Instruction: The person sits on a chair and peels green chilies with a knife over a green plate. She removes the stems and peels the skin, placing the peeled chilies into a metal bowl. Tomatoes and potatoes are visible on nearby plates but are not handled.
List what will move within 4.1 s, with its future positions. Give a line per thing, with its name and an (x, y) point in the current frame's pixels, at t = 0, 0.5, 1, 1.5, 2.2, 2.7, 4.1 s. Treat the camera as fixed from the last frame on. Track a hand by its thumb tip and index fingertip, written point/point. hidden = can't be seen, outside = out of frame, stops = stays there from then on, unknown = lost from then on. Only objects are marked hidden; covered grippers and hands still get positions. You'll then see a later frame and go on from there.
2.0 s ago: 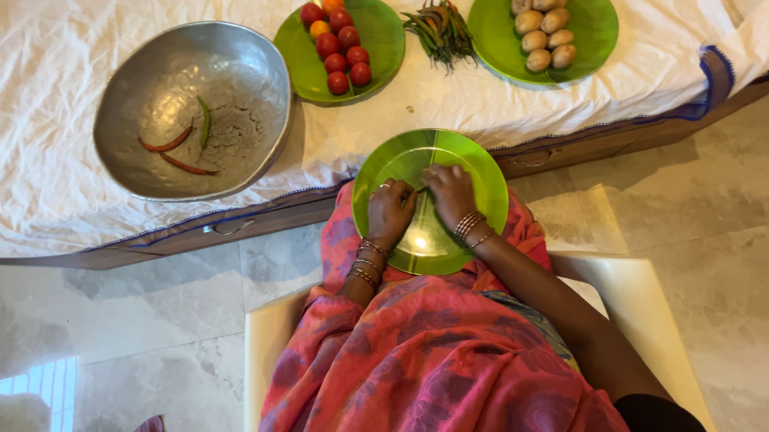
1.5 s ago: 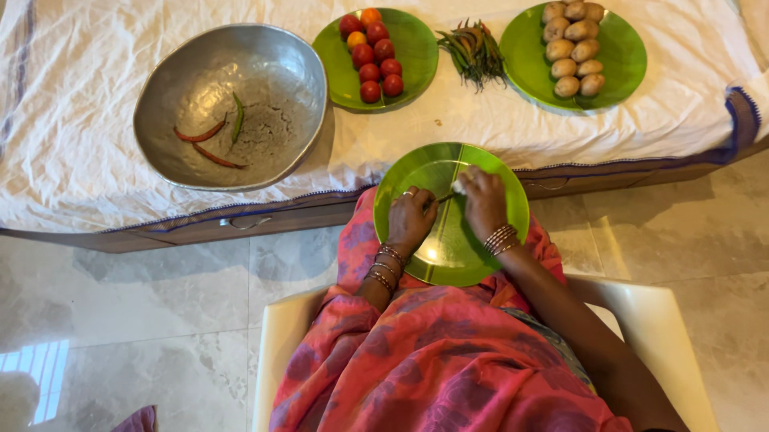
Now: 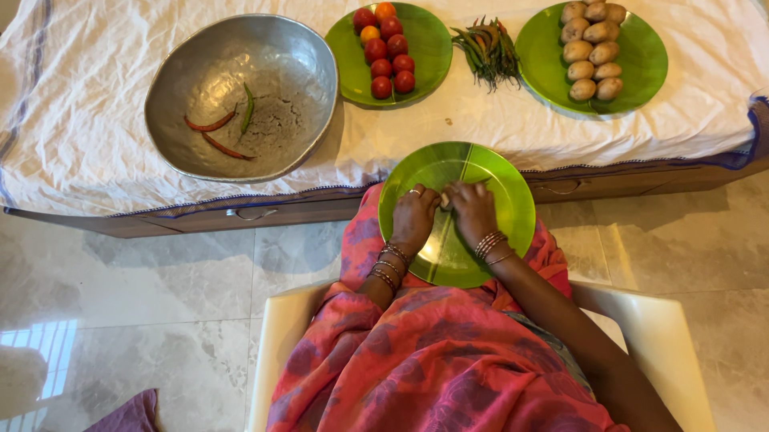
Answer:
long green chili: (440, 202) (450, 196) (436, 195) (448, 194) (454, 196) (438, 192) (452, 184)
small white wad of cloth: (446, 199) (469, 186) (446, 192) (467, 187) (474, 184) (445, 196) (479, 168)
right hand: (460, 201)/(446, 188) (472, 193)/(481, 175) (453, 200)/(444, 187) (474, 191)/(466, 172) (479, 183)/(474, 171) (447, 201)/(443, 191) (485, 175)/(480, 162)

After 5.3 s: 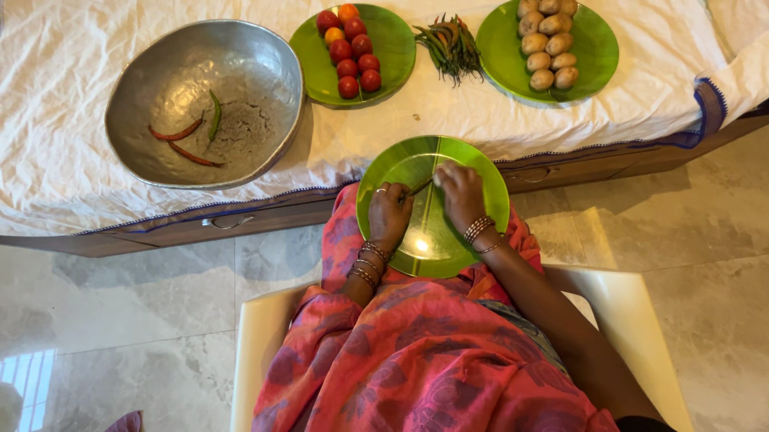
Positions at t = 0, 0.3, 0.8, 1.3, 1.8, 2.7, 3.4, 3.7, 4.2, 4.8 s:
small white wad of cloth: (439, 176) (430, 180) (456, 169) (442, 170) (442, 169) (422, 187) (447, 172) (427, 181) (441, 171) (434, 176)
right hand: (443, 180)/(437, 170) (440, 188)/(428, 179) (461, 178)/(454, 163) (448, 179)/(439, 167) (451, 175)/(442, 159) (435, 194)/(421, 186) (453, 179)/(445, 166) (437, 189)/(422, 181) (450, 181)/(437, 169) (437, 184)/(428, 180)

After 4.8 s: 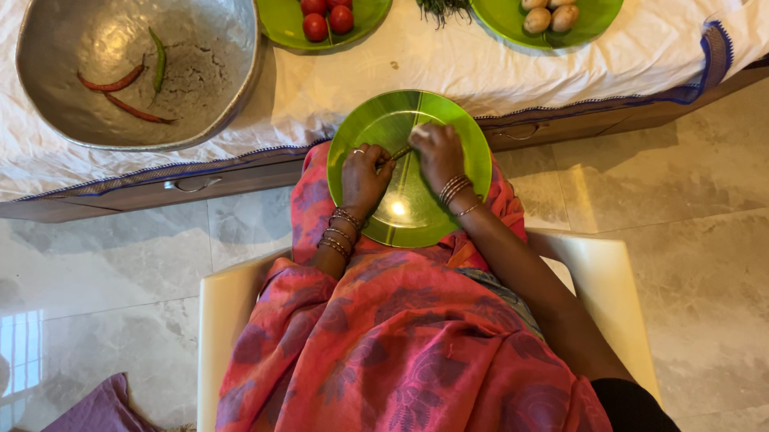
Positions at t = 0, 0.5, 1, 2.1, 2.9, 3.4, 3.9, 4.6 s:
right hand: (421, 142)/(411, 137) (418, 152)/(405, 149) (437, 139)/(427, 127) (422, 150)/(410, 139) (436, 142)/(427, 128) (432, 137)/(426, 129) (422, 147)/(407, 140) (436, 143)/(425, 129)

